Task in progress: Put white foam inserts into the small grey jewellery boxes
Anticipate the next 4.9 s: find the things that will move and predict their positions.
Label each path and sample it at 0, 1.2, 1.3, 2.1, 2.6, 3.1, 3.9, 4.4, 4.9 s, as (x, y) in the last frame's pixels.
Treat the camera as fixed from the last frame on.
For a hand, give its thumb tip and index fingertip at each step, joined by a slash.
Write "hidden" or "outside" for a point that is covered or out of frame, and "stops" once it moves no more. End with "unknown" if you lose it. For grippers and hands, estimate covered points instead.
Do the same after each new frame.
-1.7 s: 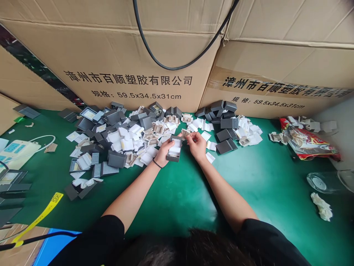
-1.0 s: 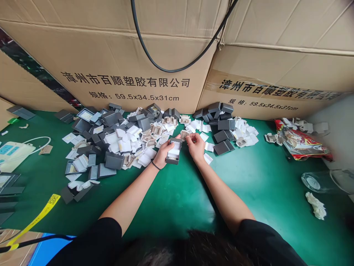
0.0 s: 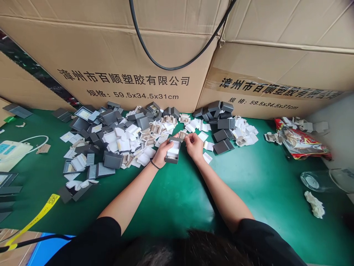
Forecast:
small grey jewellery box: (173, 151) (169, 148) (168, 148) (164, 145) stops
white folded box insert: (183, 136) (179, 139) (179, 139) (177, 139) (177, 140) (177, 142) (177, 139) stops
left hand: (175, 142)/(179, 136) (169, 140)/(172, 138) (168, 140)/(172, 137) (165, 137)/(170, 138) (163, 136)/(169, 135) (161, 136)/(165, 133) (159, 135)/(164, 131) (162, 136)/(166, 133) (162, 136)/(166, 133)
right hand: (187, 136)/(187, 138) (181, 139)/(179, 139) (181, 138)/(180, 139) (180, 139)/(179, 137) (179, 140)/(178, 137) (183, 138)/(182, 135) (178, 143)/(178, 133) stops

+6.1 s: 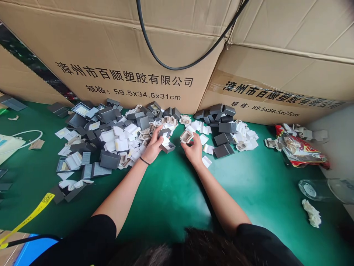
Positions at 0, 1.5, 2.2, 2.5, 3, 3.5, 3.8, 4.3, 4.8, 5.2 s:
white folded box insert: (186, 137) (176, 144) (172, 140) (172, 140) (170, 140) (172, 140) stops
left hand: (163, 137)/(163, 126) (172, 143)/(169, 130) (168, 137)/(164, 128) (168, 137)/(164, 129) (166, 137)/(163, 129) (170, 140)/(166, 132) (173, 143)/(169, 134) (171, 140)/(169, 133) stops
right hand: (183, 142)/(185, 134) (173, 151)/(175, 146) (173, 149)/(168, 146) (173, 149)/(169, 147) (171, 150)/(168, 146) (174, 145)/(175, 142) (174, 146)/(177, 143) (174, 147)/(176, 142) stops

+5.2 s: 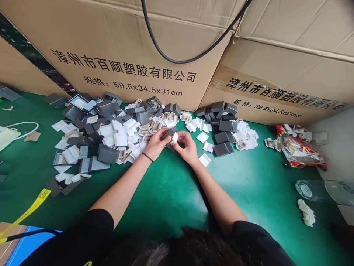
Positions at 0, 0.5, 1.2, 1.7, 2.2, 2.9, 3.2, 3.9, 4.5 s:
white folded box insert: (174, 138) (174, 143) (174, 144) (172, 142) (170, 141) (171, 145) (169, 142) (171, 140) (172, 138)
right hand: (174, 143)/(177, 136) (174, 145)/(172, 142) (173, 145)/(170, 145) (170, 145)/(167, 143) (171, 144)/(168, 143) (172, 144)/(167, 142) (172, 142)/(168, 141) (172, 142)/(174, 141) (172, 143)/(170, 142)

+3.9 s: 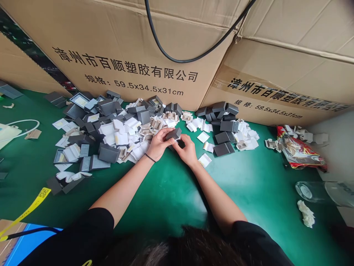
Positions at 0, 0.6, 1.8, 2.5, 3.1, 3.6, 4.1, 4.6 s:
left hand: (175, 140)/(172, 131) (170, 133)/(172, 131) (171, 134)/(175, 134) (169, 132)/(175, 132) (171, 133)/(174, 133) (170, 133)/(175, 133) (174, 140)/(175, 130) (177, 146)/(180, 136)
right hand: (173, 142)/(175, 140) (173, 142)/(170, 141) (173, 145)/(168, 144) (177, 143)/(169, 140) (178, 140)/(172, 137) (179, 140)/(173, 136) (181, 138)/(172, 142) (175, 143)/(174, 139)

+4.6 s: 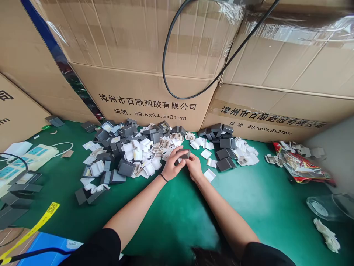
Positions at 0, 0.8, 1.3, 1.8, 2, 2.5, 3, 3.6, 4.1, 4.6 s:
small grey jewellery box: (183, 156) (183, 156) (191, 149) (236, 131) hidden hidden hidden hidden hidden hidden
small grey jewellery box with yellowish interior: hidden hidden hidden hidden hidden hidden hidden (173, 160) (167, 156) (162, 156)
white box insert: hidden hidden hidden hidden hidden hidden hidden hidden (178, 142) (178, 153)
left hand: (184, 160)/(186, 152) (182, 162)/(191, 158) (192, 154)/(198, 147) (236, 138)/(243, 136) (234, 142)/(242, 132) (173, 151)/(180, 143) (152, 139)/(160, 133) (175, 160)/(177, 159) (167, 153)/(171, 151) (163, 153)/(169, 147)
right hand: (183, 158)/(181, 155) (181, 161)/(180, 157) (191, 157)/(189, 155) (246, 147)/(245, 143) (237, 150)/(239, 145) (201, 148)/(197, 153) (184, 163)/(180, 163) (184, 163)/(180, 163) (175, 143)/(180, 139) (181, 154)/(182, 152)

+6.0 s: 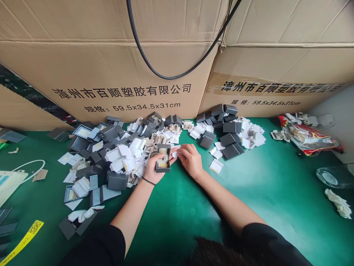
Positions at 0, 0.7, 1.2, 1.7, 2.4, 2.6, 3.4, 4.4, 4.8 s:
small grey jewellery box with yellowish interior: (163, 158) (166, 157) (171, 159) (170, 159) (168, 157) (168, 157) (168, 157) (169, 158) (171, 160)
white box insert: (176, 153) (175, 153) (171, 155) (169, 158) (167, 156) (167, 157) (167, 156) (167, 157) (169, 159)
left hand: (164, 154)/(170, 148) (165, 151)/(169, 148) (166, 148)/(174, 147) (164, 147)/(173, 147) (160, 146)/(174, 147) (159, 146)/(174, 147) (160, 147)/(173, 147) (161, 147)/(174, 147) (164, 147)/(174, 148)
right hand: (178, 152)/(176, 152) (179, 156)/(176, 156) (174, 158)/(172, 158) (171, 160)/(170, 161) (170, 163)/(169, 163) (170, 162)/(169, 165) (169, 164)/(168, 162) (171, 161)/(167, 154) (170, 161)/(170, 156)

